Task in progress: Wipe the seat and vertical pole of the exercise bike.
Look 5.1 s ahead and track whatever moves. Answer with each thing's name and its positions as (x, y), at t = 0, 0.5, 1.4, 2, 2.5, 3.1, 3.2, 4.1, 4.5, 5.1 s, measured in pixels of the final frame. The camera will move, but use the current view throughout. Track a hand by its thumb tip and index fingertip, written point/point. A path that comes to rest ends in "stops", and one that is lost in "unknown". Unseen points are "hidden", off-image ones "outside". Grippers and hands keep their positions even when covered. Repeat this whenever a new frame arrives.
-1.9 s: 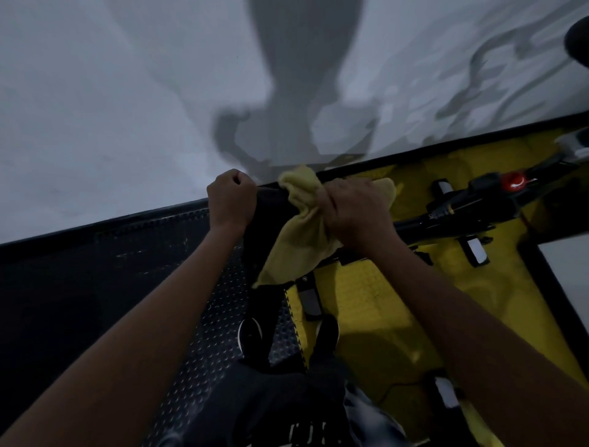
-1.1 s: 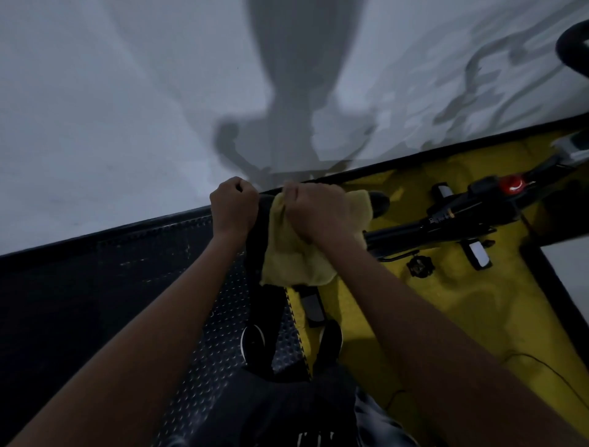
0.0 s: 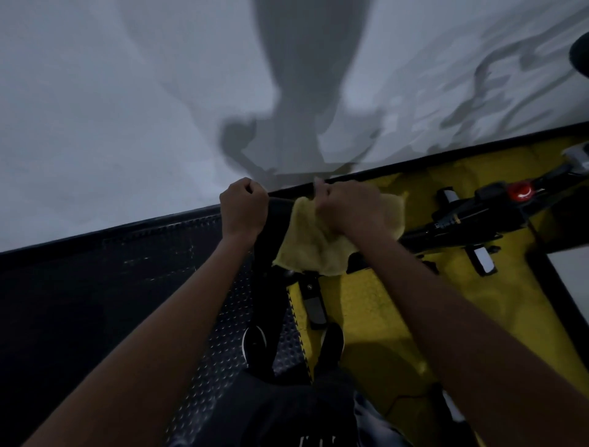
yellow towel: (331, 232) (337, 228) (323, 234) (345, 225) (314, 234) (306, 229) (324, 230) (335, 227) (328, 232) (332, 235)
left hand: (251, 188)/(262, 199) (254, 188)/(264, 199) (247, 193)/(258, 214) (240, 226)/(263, 245) (244, 252)/(270, 255) (236, 252)/(259, 257) (236, 252)/(260, 256) (244, 243)/(262, 252) (250, 238)/(246, 238) (242, 244)/(245, 242)
right hand: (323, 178)/(330, 200) (347, 186)/(355, 204) (297, 197)/(304, 205) (332, 206)/(340, 219) (287, 216)/(272, 201) (272, 191)/(257, 187) (299, 198)/(288, 209) (299, 214)/(297, 217) (313, 221)/(290, 210) (316, 222)/(296, 220)

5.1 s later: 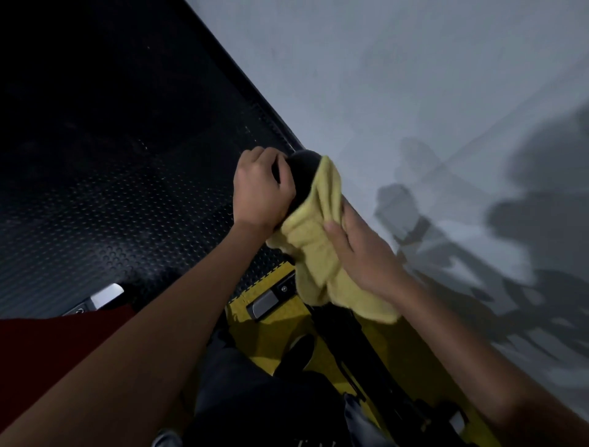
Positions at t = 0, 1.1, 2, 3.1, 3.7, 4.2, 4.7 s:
yellow towel: (324, 244) (314, 214) (315, 230) (304, 219) (304, 213) (320, 238) (320, 227)
right hand: (328, 218)/(324, 204) (316, 150)/(316, 161) (319, 212)/(333, 192) (311, 148)/(318, 148) (310, 145)/(326, 140) (321, 193)/(327, 192) (332, 229)/(334, 217)

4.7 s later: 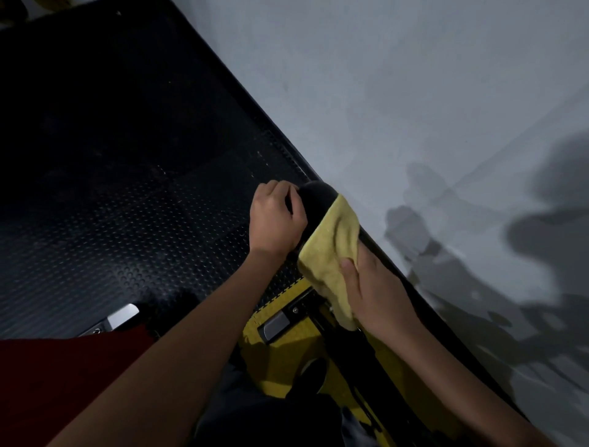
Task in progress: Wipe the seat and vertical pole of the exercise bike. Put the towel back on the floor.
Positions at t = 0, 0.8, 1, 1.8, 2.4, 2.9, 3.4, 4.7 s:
yellow towel: (331, 256) (315, 256) (311, 252) (316, 245) (316, 245) (333, 262) (251, 188) (231, 90)
left hand: (289, 191)/(294, 195) (281, 188)/(287, 204) (275, 190)/(281, 207) (279, 190)/(286, 198) (280, 189)/(288, 197) (287, 182)/(276, 187) (191, 126)/(186, 130) (220, 63)/(216, 65)
right hand: (342, 258)/(345, 245) (308, 207)/(302, 183) (303, 206)/(297, 186) (319, 211)/(338, 188) (321, 188)/(334, 180) (345, 222)/(344, 229) (230, 131)/(244, 140) (234, 80)/(246, 82)

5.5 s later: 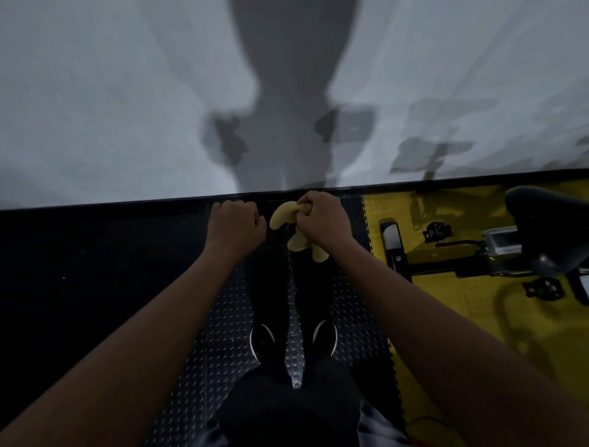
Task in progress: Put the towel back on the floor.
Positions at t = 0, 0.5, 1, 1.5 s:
yellow towel: (299, 229) (297, 234) (302, 262) (300, 270)
left hand: (261, 215)/(251, 220) (267, 227)/(258, 231) (277, 260)/(272, 262) (281, 266)/(277, 268)
right hand: (300, 213)/(299, 204) (298, 224)/(297, 215) (309, 259)/(307, 254) (308, 266)/(304, 262)

